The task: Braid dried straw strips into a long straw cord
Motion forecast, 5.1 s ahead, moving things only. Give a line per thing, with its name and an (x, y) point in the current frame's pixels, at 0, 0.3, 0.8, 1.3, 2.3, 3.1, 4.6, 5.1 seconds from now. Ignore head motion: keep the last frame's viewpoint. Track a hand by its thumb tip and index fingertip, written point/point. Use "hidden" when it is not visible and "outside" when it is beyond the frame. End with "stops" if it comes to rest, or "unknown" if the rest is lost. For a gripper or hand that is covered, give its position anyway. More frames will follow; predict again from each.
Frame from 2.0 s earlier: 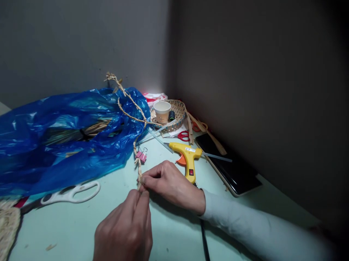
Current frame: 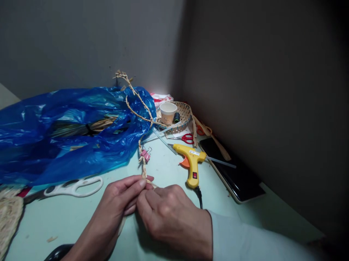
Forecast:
left hand: (150, 182)/(152, 184) (149, 185)/(151, 181) (148, 183)/(144, 183) (146, 192)/(147, 194) (151, 181)/(149, 181) (150, 181)/(149, 186) (142, 188)/(140, 191) unknown
right hand: (143, 209)/(142, 207) (145, 176)/(145, 180) (145, 179)/(149, 193) (150, 180)/(148, 188) (147, 184)/(143, 189) (144, 213)/(139, 212) (151, 186)/(149, 193) (148, 191)/(147, 191)

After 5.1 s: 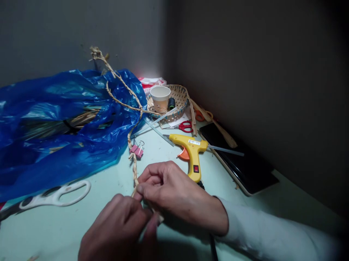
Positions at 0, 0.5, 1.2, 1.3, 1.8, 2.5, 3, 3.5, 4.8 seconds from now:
right hand: (141, 194)/(138, 195) (146, 192)/(141, 201) (124, 231)/(135, 220) (124, 220)/(142, 215) (137, 171)/(136, 183) (139, 171)/(142, 181) (146, 195)/(150, 205) (146, 188)/(148, 200) (146, 200)/(148, 210)

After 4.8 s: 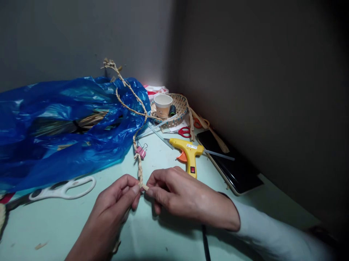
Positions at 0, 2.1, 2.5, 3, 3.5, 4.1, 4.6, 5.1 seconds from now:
flat dried straw strip: (212, 132) (198, 97) (204, 101) (203, 117) (198, 156) (158, 167) (152, 174) (150, 177)
right hand: (148, 192)/(150, 202) (210, 110)/(207, 116) (208, 108)/(203, 116) (204, 127)/(207, 121) (182, 136)/(183, 148) (147, 183)/(161, 188) (153, 185)/(160, 193) (149, 188)/(145, 193)

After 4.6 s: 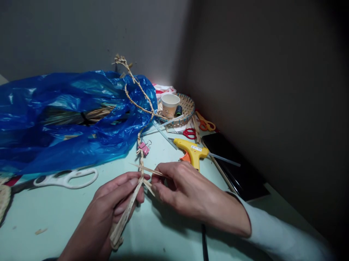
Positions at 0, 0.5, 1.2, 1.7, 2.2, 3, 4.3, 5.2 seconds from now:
flat dried straw strip: (155, 173) (153, 175) (154, 168) (157, 164) (155, 170) (157, 170) (151, 187) (154, 188)
right hand: (156, 184)/(162, 192) (152, 186)/(147, 190) (148, 185)/(155, 181) (151, 182)/(153, 180) (147, 189)/(149, 177) (153, 185)/(151, 170) (153, 193)/(175, 215) (159, 195)/(177, 214)

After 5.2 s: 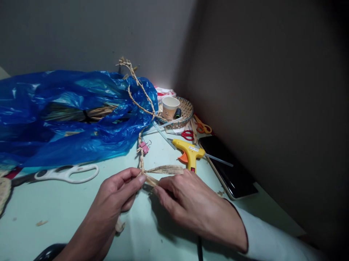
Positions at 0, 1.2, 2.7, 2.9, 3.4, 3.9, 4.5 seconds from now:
flat dried straw strip: (154, 183) (203, 183) (203, 182) (210, 193) (214, 208) hidden hidden
left hand: (149, 174)/(147, 182) (150, 175)/(148, 182) (148, 182)/(147, 182) (146, 180)/(145, 190) (140, 185)/(144, 189) (135, 212)/(151, 199) (150, 175)/(152, 182)
right hand: (158, 190)/(175, 206) (156, 185)/(154, 189) (145, 186)/(143, 182) (143, 182)/(142, 196) (144, 180)/(151, 198) (142, 178)/(134, 198) (145, 176)/(150, 200)

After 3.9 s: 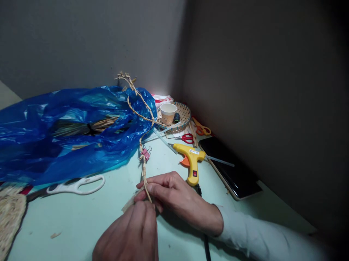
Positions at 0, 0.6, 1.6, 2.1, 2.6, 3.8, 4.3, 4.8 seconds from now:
flat dried straw strip: hidden hidden (210, 189) (164, 242) (166, 243) (161, 240) outside (129, 259)
left hand: (142, 219)/(157, 205) (153, 181)/(156, 188) unknown
right hand: (146, 185)/(140, 205) (148, 183)/(155, 206) (152, 203)/(151, 209) (154, 181)/(151, 179) (149, 189)/(155, 204) (150, 191)/(148, 205) (155, 196)/(158, 210) (154, 210)/(153, 212)

